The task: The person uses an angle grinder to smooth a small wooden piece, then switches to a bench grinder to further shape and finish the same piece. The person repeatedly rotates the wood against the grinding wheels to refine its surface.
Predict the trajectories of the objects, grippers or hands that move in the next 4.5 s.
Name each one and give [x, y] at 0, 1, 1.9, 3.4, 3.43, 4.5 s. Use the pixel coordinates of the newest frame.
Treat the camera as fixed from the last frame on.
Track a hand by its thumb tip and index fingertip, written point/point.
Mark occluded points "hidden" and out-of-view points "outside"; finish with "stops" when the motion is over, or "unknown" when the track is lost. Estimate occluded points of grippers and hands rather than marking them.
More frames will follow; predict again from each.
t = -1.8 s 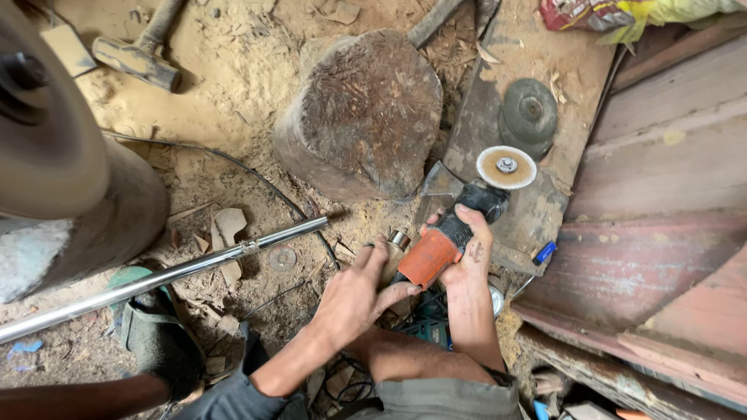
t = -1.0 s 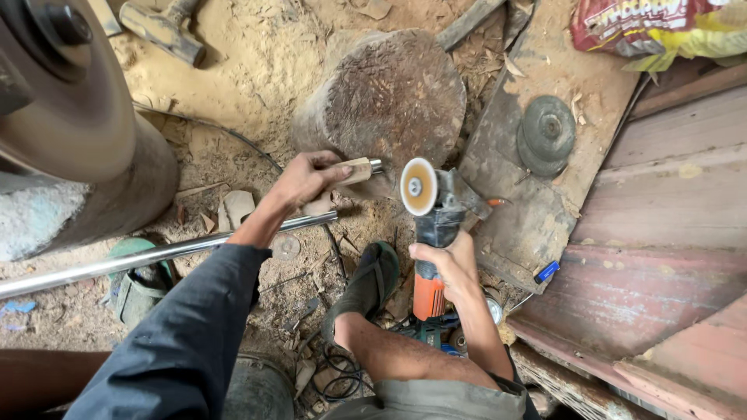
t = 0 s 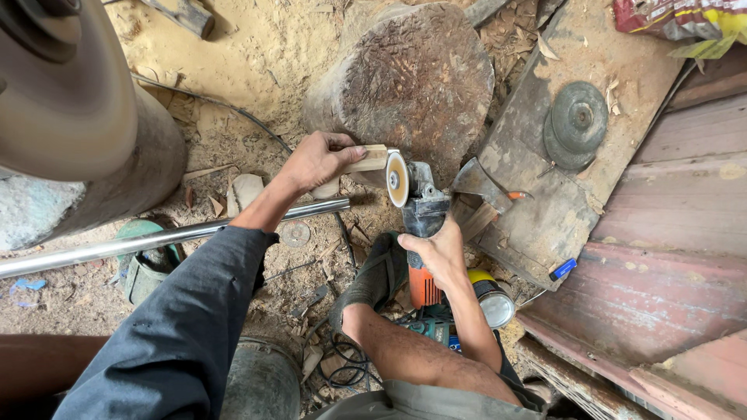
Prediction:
orange and black angle grinder: [423, 226] [425, 219] [429, 219] [429, 216] [429, 216] [425, 205]
left hand: [362, 154]/[356, 159] [368, 159]/[360, 152] [364, 165]/[358, 144] [360, 162]/[365, 139] [360, 162]/[365, 139] [362, 164]/[368, 146]
right hand: [402, 239]/[415, 218] [404, 235]/[414, 222] [407, 233]/[420, 216] [406, 231]/[421, 212] [406, 231]/[420, 211] [403, 216]/[416, 199]

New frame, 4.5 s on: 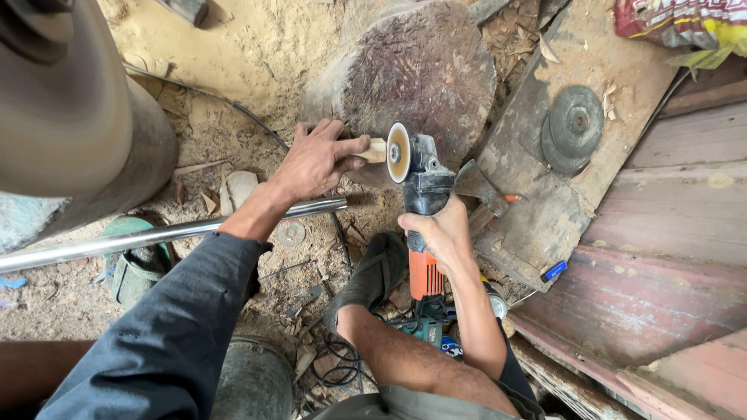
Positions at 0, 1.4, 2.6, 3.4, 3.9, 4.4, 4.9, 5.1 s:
curved wooden handle with metal ferrule: [360, 149] [344, 129] [344, 125] [342, 131] [357, 137] [356, 138] [345, 141] [344, 143]
left hand: [361, 165]/[367, 146] [336, 145]/[364, 128] [346, 131]/[357, 122] [342, 146]/[358, 123] [342, 139]/[356, 120] [348, 138]/[364, 120] [342, 149]/[357, 123] [342, 152]/[359, 125]

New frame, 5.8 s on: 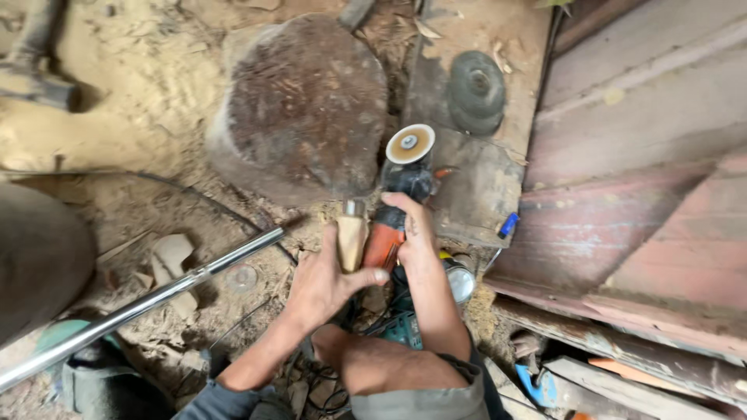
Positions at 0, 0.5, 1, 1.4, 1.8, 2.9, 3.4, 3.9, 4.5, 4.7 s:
orange and black angle grinder: [397, 204] [423, 228] [455, 223] [460, 220] [457, 216] stops
curved wooden handle with metal ferrule: [351, 239] [406, 272] [336, 238] [321, 234] [308, 248] [311, 101] [318, 108] [419, 142] [409, 164] [385, 139]
sledgehammer with wooden handle: [30, 64] [30, 64] [30, 64] [30, 64] [30, 64] hidden [59, 64] [273, 118] [293, 124] [293, 124]
left hand: [381, 269]/[339, 231] [391, 298]/[399, 248] [353, 245]/[344, 220] [343, 249]/[329, 224] [310, 235]/[309, 227] unknown
right hand: [388, 196]/[392, 188] [408, 225]/[402, 222] [455, 217]/[451, 215] [457, 212]/[459, 214] [452, 210]/[460, 211] [301, 128]/[329, 105] [304, 129]/[339, 115] [415, 154]/[439, 140] [420, 132]/[432, 119] [368, 137]/[383, 100]

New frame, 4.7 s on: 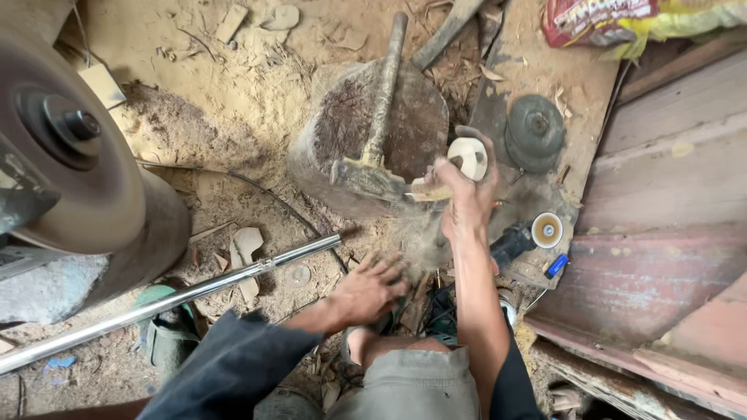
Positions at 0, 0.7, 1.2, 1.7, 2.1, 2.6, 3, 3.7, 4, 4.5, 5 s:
curved wooden handle with metal ferrule: [455, 169] [413, 140] [417, 177] [411, 143] [436, 170] [438, 238] [405, 265] [405, 269] [405, 271] [402, 272] [479, 224]
sledgehammer with wooden handle: [375, 147] [382, 144] [385, 158] [380, 138] [376, 140] [353, 181] stops
left hand: [389, 303]/[402, 278] [365, 223]/[350, 166] [358, 199]/[350, 162] [353, 195]/[346, 155] [359, 192]/[345, 153] [415, 276]/[401, 220] [421, 287]/[394, 234] [421, 303]/[388, 242] [419, 306]/[384, 248] [408, 291]/[388, 252] [393, 295]/[380, 249]
right hand: [440, 166]/[457, 136] [400, 153]/[408, 147] [405, 158]/[415, 152] [414, 140]/[431, 126] [454, 153]/[436, 149] [446, 246]/[429, 218] [410, 328]/[421, 260] [416, 328]/[402, 287] [412, 317]/[401, 281] [441, 284]/[398, 281] [473, 227]/[467, 206]

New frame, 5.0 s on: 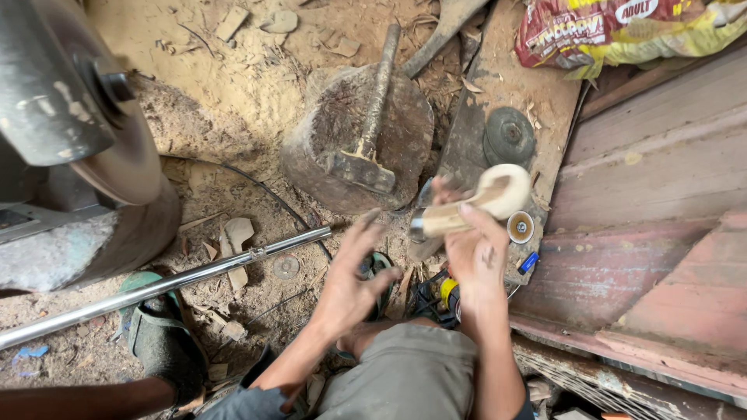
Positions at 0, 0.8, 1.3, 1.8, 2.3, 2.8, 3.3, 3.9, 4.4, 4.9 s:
curved wooden handle with metal ferrule: [473, 207] [431, 142] [443, 171] [559, 134] [481, 135] [415, 268] [404, 293] [409, 292] [411, 309] [422, 299]
sledgehammer with wooden handle: [368, 142] [380, 138] [400, 154] [385, 138] [383, 146] stops
left hand: [393, 272]/[382, 230] [365, 191]/[356, 155] [369, 185]/[364, 152] [372, 188]/[361, 151] [385, 186]/[365, 152] [425, 276]/[406, 211] [377, 279]/[395, 243] [394, 296]/[390, 256] [394, 302]/[393, 248] [433, 319]/[413, 243]
right hand: [468, 208]/[461, 191] [420, 135]/[437, 120] [414, 152]/[435, 149] [474, 125]/[506, 105] [468, 155]/[467, 137] [409, 340]/[444, 270] [411, 351]/[421, 295] [387, 363]/[406, 291] [421, 379]/[392, 324] [432, 335]/[433, 283]

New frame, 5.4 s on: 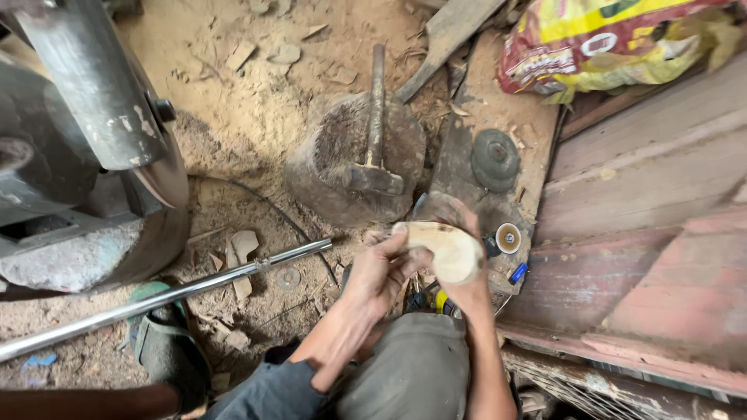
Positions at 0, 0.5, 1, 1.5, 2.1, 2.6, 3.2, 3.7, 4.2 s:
curved wooden handle with metal ferrule: [441, 246] [417, 162] [449, 158] [436, 142] [383, 241] [386, 242] [399, 271] [396, 265] [388, 259]
sledgehammer with wooden handle: [375, 152] [381, 142] [385, 140] [376, 142] stops
left hand: [397, 224]/[395, 228] [362, 186]/[348, 160] [361, 179]/[365, 163] [363, 180]/[361, 173] [369, 231]/[390, 202] [371, 229]/[390, 204] [401, 296]/[411, 253] [367, 243]/[375, 218] [359, 243]/[365, 228]
right hand: [414, 254]/[446, 208] [401, 162]/[430, 143] [424, 147]/[446, 133] [411, 150]/[423, 134] [396, 298]/[429, 243] [371, 305]/[415, 248] [385, 298]/[399, 262] [427, 277]/[379, 274] [412, 281]/[368, 278]

